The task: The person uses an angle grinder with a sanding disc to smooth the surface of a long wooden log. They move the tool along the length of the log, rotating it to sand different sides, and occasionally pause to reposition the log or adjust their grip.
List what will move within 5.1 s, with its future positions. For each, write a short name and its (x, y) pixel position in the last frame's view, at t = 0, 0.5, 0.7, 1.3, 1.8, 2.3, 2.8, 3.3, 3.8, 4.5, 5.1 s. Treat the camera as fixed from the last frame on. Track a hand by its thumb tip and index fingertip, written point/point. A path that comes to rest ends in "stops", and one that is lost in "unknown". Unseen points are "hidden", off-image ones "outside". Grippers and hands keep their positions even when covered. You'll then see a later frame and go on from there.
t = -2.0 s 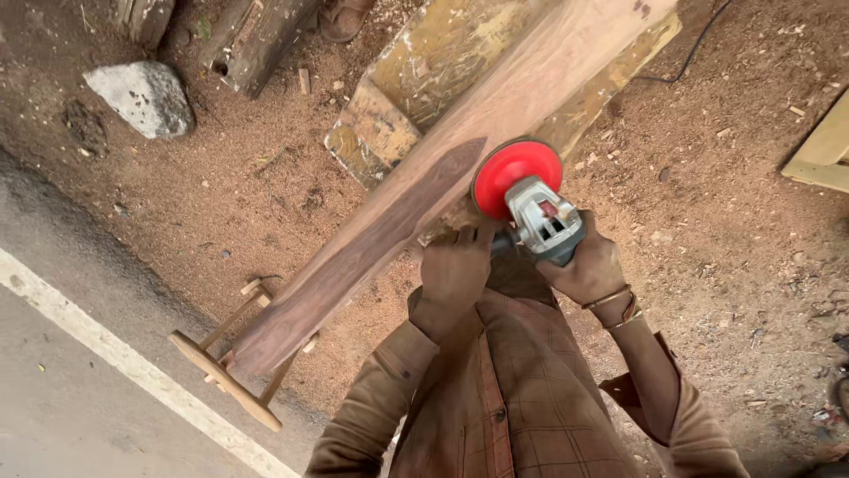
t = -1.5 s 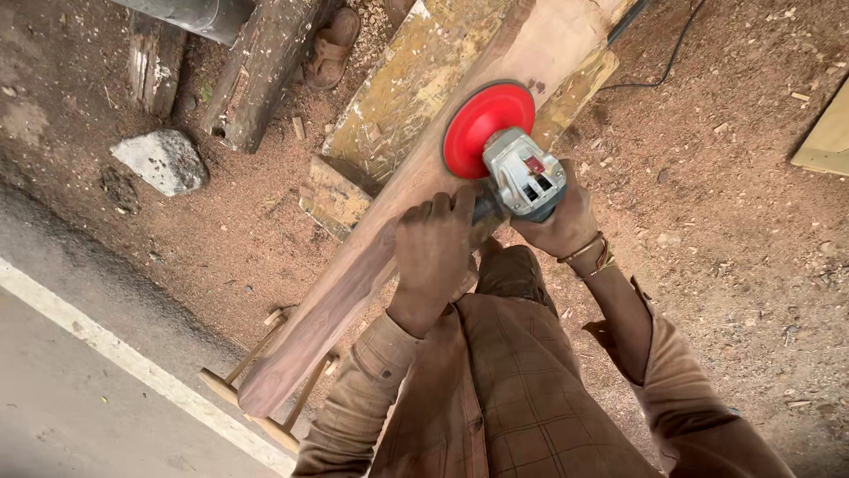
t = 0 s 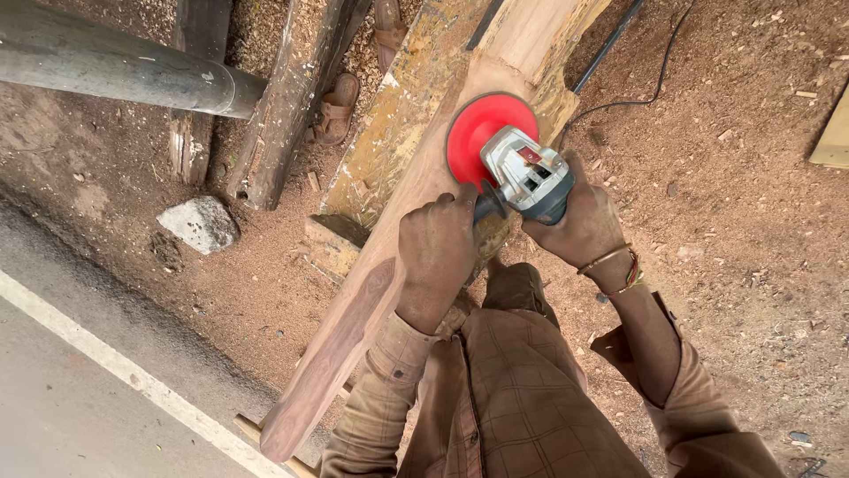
angle grinder with red sanding disc: (521, 169) (360, 307) (381, 315) (548, 154) (508, 185) (321, 343) (363, 246) (432, 227) (518, 190) (506, 163) (564, 110)
long two-toned wooden log: (427, 189) (427, 189) (427, 189) (427, 189) (427, 189) (427, 189) (427, 189) (419, 187) (408, 178) (404, 176) (408, 168)
left hand: (468, 218)/(469, 198) (354, 341)/(342, 328) (378, 349)/(369, 343) (490, 203)/(485, 181) (454, 245)/(455, 212) (310, 379)/(302, 376) (211, 395)/(244, 373) (224, 384)/(244, 345) (217, 405)/(243, 372) (232, 387)/(255, 357) (243, 382)/(259, 379)
right hand: (527, 219)/(559, 168) (389, 328)/(390, 289) (412, 334)/(403, 289) (539, 202)/(577, 157) (506, 228)/(535, 177) (345, 370)/(347, 317) (375, 297)/(397, 245) (430, 273)/(460, 220) (504, 237)/(550, 192) (495, 215)/(527, 163) (552, 163)/(595, 115)

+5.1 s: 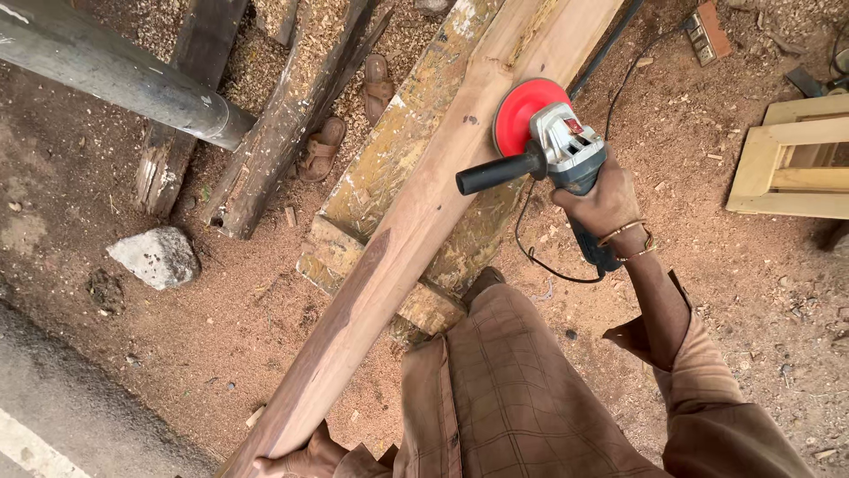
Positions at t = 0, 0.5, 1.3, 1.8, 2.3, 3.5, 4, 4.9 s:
angle grinder with red sanding disc: (564, 147) (561, 169) (516, 184) (460, 279) (519, 184) (319, 417) (446, 293) (342, 373)
long two-toned wooden log: (419, 206) (430, 228) (407, 249) stops
left hand: (274, 425)/(285, 422) (267, 425)/(189, 447) (456, 227)/(449, 215) (423, 330)/(414, 319) (474, 231)/(472, 222) (320, 448)/(319, 455) (412, 329)/(408, 327) (351, 421)/(346, 420)
right hand: (558, 193)/(590, 150) (562, 216)/(590, 176) (529, 231)/(553, 167) (488, 316)/(495, 250) (529, 225)/(555, 174) (349, 424)/(325, 394) (465, 327)/(476, 271) (383, 389)/(363, 342)

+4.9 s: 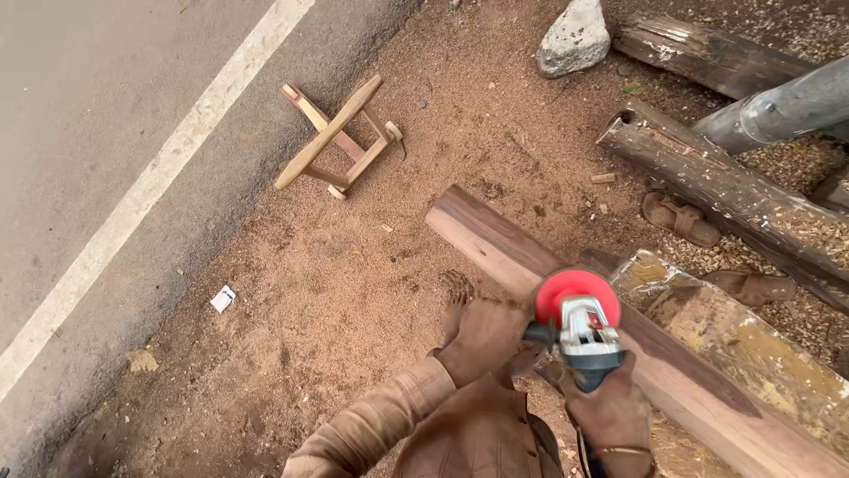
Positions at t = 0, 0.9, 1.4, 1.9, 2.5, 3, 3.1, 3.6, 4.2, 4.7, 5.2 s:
angle grinder with red sanding disc: (588, 335) (490, 261) (655, 347) (588, 283) (636, 364) outside (702, 461) (461, 269) outside (695, 429) outside
left hand: (519, 331)/(514, 320) (435, 269)/(432, 262) (595, 317)/(603, 305) (519, 268)/(516, 263) (565, 334)/(571, 320) (692, 457)/(688, 453) (618, 419)/(632, 403) (425, 278)/(427, 275) outside/(709, 474) (644, 399)/(647, 401) outside
right hand: (567, 379)/(621, 362) (493, 299)/(542, 246) (626, 391)/(670, 383) (569, 325)/(617, 317) (598, 397)/(670, 397) outside (657, 474)/outside (487, 299)/(509, 288) outside (673, 475)/(723, 466) outside

